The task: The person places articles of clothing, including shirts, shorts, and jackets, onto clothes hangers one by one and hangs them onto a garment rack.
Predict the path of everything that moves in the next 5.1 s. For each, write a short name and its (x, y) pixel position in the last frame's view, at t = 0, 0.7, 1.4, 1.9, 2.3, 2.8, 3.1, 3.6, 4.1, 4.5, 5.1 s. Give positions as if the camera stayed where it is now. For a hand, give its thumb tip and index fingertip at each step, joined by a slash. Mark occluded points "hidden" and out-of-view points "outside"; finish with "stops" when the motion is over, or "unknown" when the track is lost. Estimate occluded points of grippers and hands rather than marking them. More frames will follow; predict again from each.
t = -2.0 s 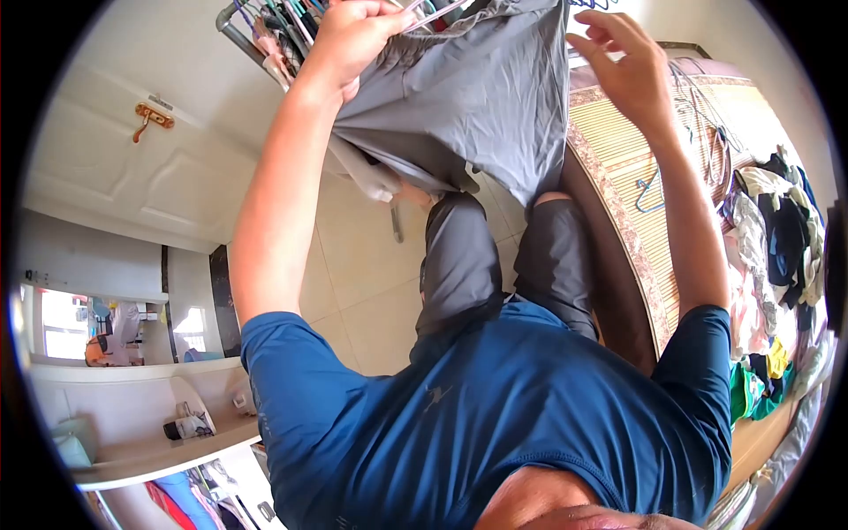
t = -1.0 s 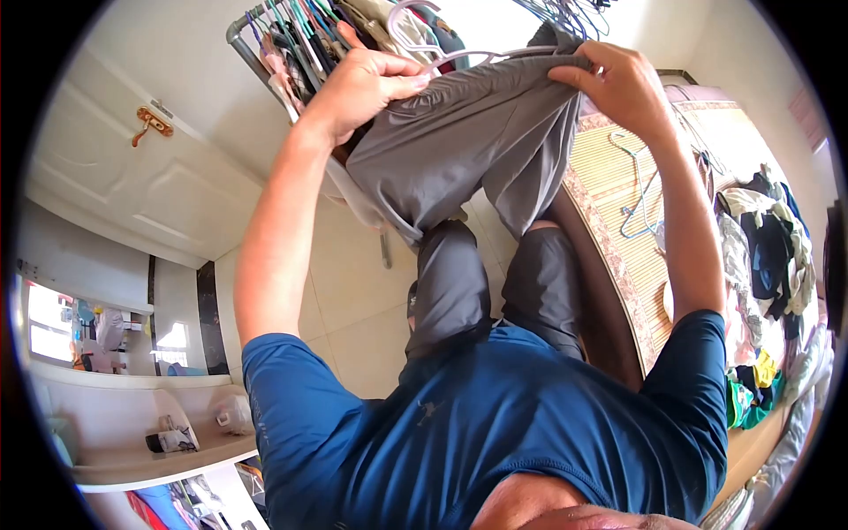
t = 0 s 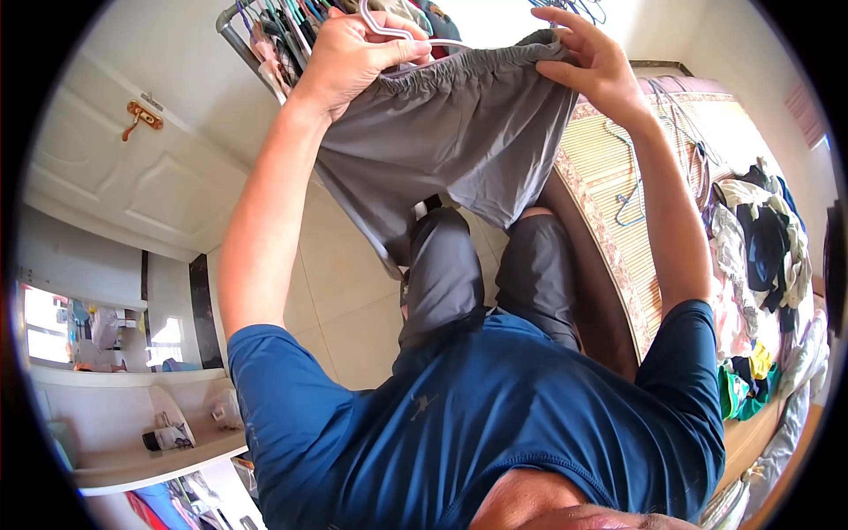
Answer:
grey shorts: (444, 139) (429, 140) (423, 151) (430, 155) (431, 147) (445, 127) (436, 123) (443, 116) (436, 122) (444, 122) (449, 134)
pale pink hanger: (417, 44) (381, 52) (398, 54) (426, 59) (420, 47) (458, 25) (460, 10) (461, 1) (445, 8) (447, 8) (455, 15)
left hand: (423, 43)/(424, 43) (368, 46)/(372, 45) (390, 49)/(389, 49) (435, 57)/(436, 55) (405, 44)/(405, 35) (348, 100)/(351, 92) (304, 99)/(301, 96) (330, 130)/(318, 124) (346, 55)/(360, 46) (352, 41)/(361, 35) (416, 37)/(413, 27)
right hand: (541, 60)/(529, 24) (542, 77)/(533, 64) (540, 48)/(529, 36) (473, 60)/(471, 41) (439, 47)/(437, 43) (482, 20)/(477, 12) (483, 6)/(480, 4) (481, 2)/(483, 2) (464, 8)/(463, 5) (467, 5)/outside (478, 17)/(471, 9)

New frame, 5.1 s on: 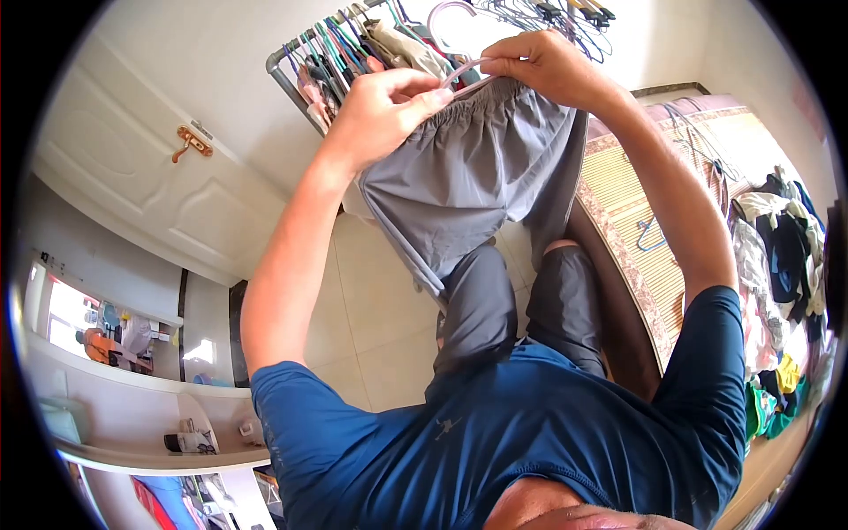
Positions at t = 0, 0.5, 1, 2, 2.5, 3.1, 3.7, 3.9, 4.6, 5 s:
grey shorts: (473, 170) (483, 169) (473, 124) (532, 103) (483, 112) (466, 106) (454, 113) (448, 115) (483, 119) (483, 119)
pale pink hanger: (470, 66) (478, 51) (492, 21) outside outside outside hidden hidden hidden hidden
left hand: (440, 88)/(438, 79) (481, 77)/(483, 86) (466, 2)/(462, 6) outside (439, 0)/(440, 3) (437, 2)/outside outside outside (453, 50)/(461, 27) (497, 279)/(487, 254)
right hand: (490, 67)/(484, 59) (500, 50)/(499, 19) (603, 185)/(605, 171) (620, 216)/(621, 214) stops

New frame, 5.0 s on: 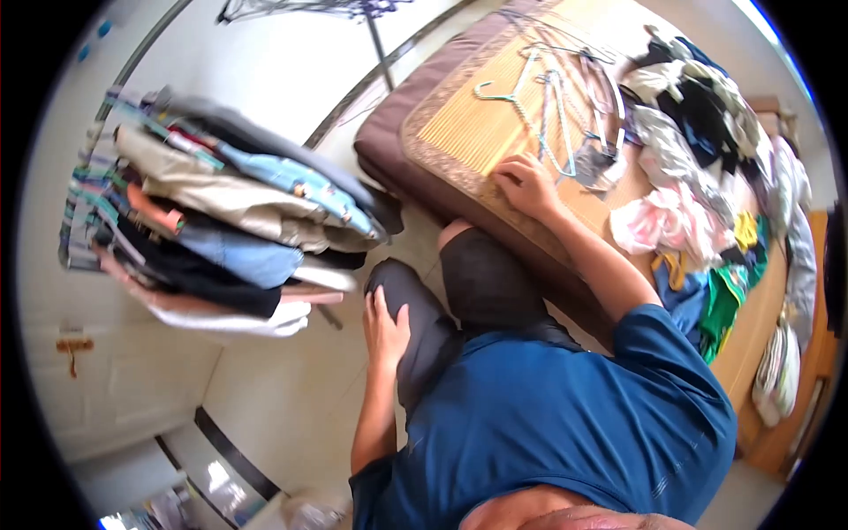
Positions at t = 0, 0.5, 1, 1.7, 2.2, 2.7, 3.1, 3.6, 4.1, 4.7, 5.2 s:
white printed jacket: (676, 159) (676, 159) (675, 154) (602, 179) (501, 223) (494, 248) (479, 217) (420, 289) (410, 334) (449, 281) (451, 326)
left hand: (403, 306)/(379, 287) (403, 298)/(377, 282) (408, 291)/(384, 276) (431, 291)/(427, 286) (404, 300)/(419, 293) (367, 321)/(384, 323) (438, 335)/(398, 293) (396, 355)/(395, 348) (258, 403)/(251, 390) (407, 325)/(384, 307) (423, 392)/(425, 390)
right hand: (500, 175)/(499, 171) (585, 191)/(591, 181) (715, 192)/(717, 175) (526, 287)/(517, 267) (488, 303)/(484, 287) (618, 195)/(622, 182) (458, 332)/(439, 333) (486, 278)/(484, 254) (572, 177)/(569, 162) (465, 311)/(455, 275) (525, 356)/(527, 353)

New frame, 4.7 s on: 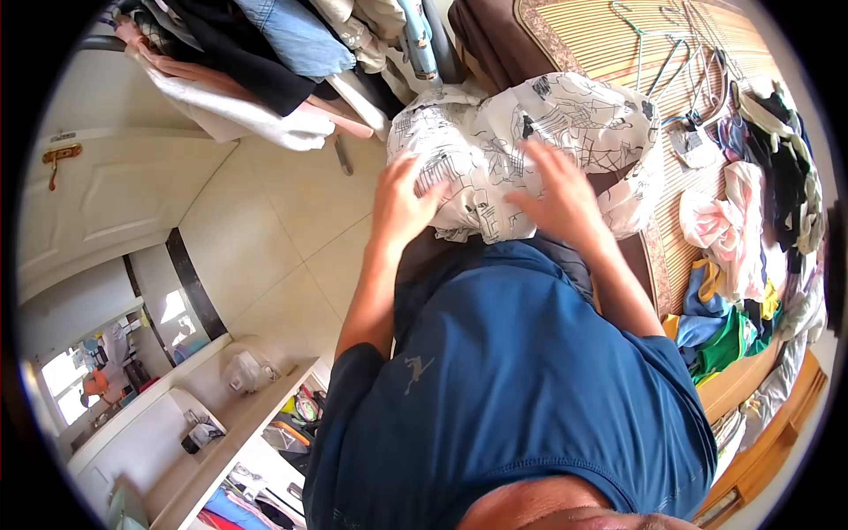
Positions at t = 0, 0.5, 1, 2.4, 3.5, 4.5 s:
white printed jacket: (504, 159) (489, 205) (484, 215) (498, 197) (496, 188) (515, 208)
mint green hanger: (645, 42) (645, 42) (645, 42) (645, 42) (647, 44) (584, 140)
left hand: (442, 182)/(425, 152) (427, 265)/(429, 263) (411, 177)/(399, 162) (439, 143)/(407, 141) (398, 157)/(374, 133) (427, 84)/(430, 59)
right hand: (518, 193)/(526, 150) (556, 275)/(557, 273) (482, 162)/(482, 154) (576, 218)/(576, 206) (626, 91)/(645, 92) (634, 243)/(661, 238)

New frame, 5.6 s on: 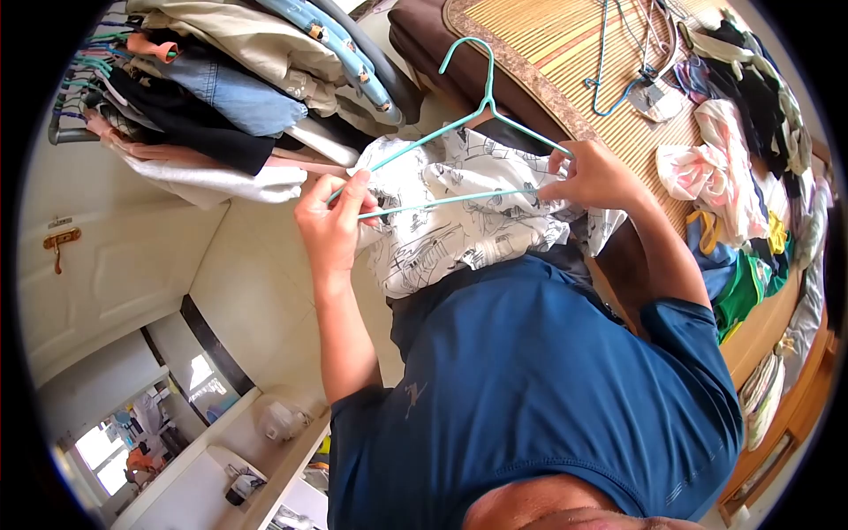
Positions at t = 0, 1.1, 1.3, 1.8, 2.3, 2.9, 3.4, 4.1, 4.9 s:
white printed jacket: (470, 212) (463, 214) (458, 213) (449, 222) (445, 223) (432, 237) (440, 227) (415, 226) (414, 231)
mint green hanger: (477, 143) (481, 135) (473, 133) (438, 122) (423, 145) (414, 158) (405, 209) (329, 226) (344, 238)
left hand: (363, 175)/(362, 193) (346, 157)/(343, 154) (340, 152)/(341, 146) (314, 164)/(321, 155) (349, 175)/(356, 160) (411, 184)/(401, 163) (387, 205)/(379, 194) (306, 243)/(309, 242) (318, 249)/(320, 247)
right hand: (545, 194)/(557, 172) (560, 179)/(578, 157) (556, 170)/(574, 145) (517, 157)/(542, 138) (495, 169)/(521, 152) (471, 203)/(497, 186) (478, 204)/(497, 181) (451, 220)/(446, 212) (455, 208)/(441, 203)

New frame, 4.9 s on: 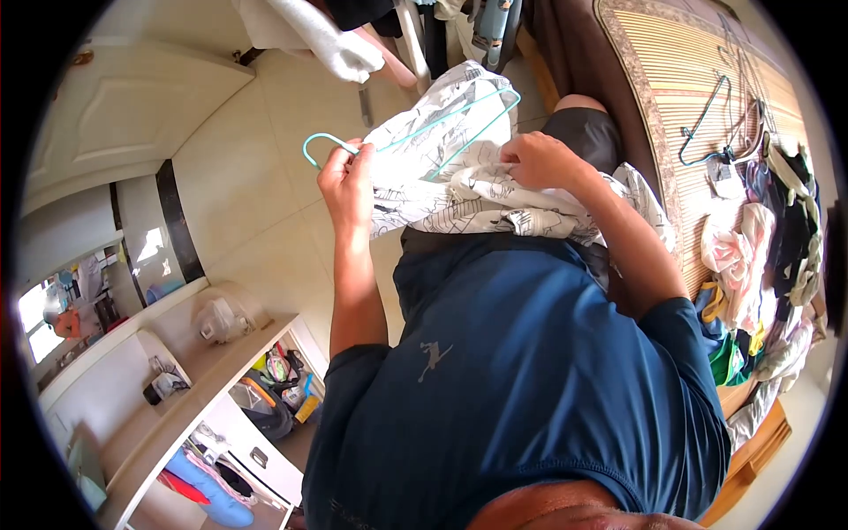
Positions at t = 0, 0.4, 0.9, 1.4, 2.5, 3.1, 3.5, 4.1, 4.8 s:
white printed jacket: (470, 172) (490, 158) (528, 148) (556, 173) (528, 135) (540, 107) (657, 94) hidden hidden
mint green hanger: (411, 143) (437, 155) (405, 115) (425, 44) (363, 104) (313, 95) hidden hidden hidden
left hand: (368, 144)/(367, 143) (399, 148)/(397, 143) (356, 117)/(361, 114) (469, 52)/(466, 53) (403, 101)/(393, 77) (356, 81)/(334, 69) unknown
right hand: (521, 170)/(506, 159) (570, 159)/(568, 151) (615, 54)/(612, 52) (538, 57)/(517, 25) (601, 113)/(607, 97) (625, 163)/(632, 148) unknown

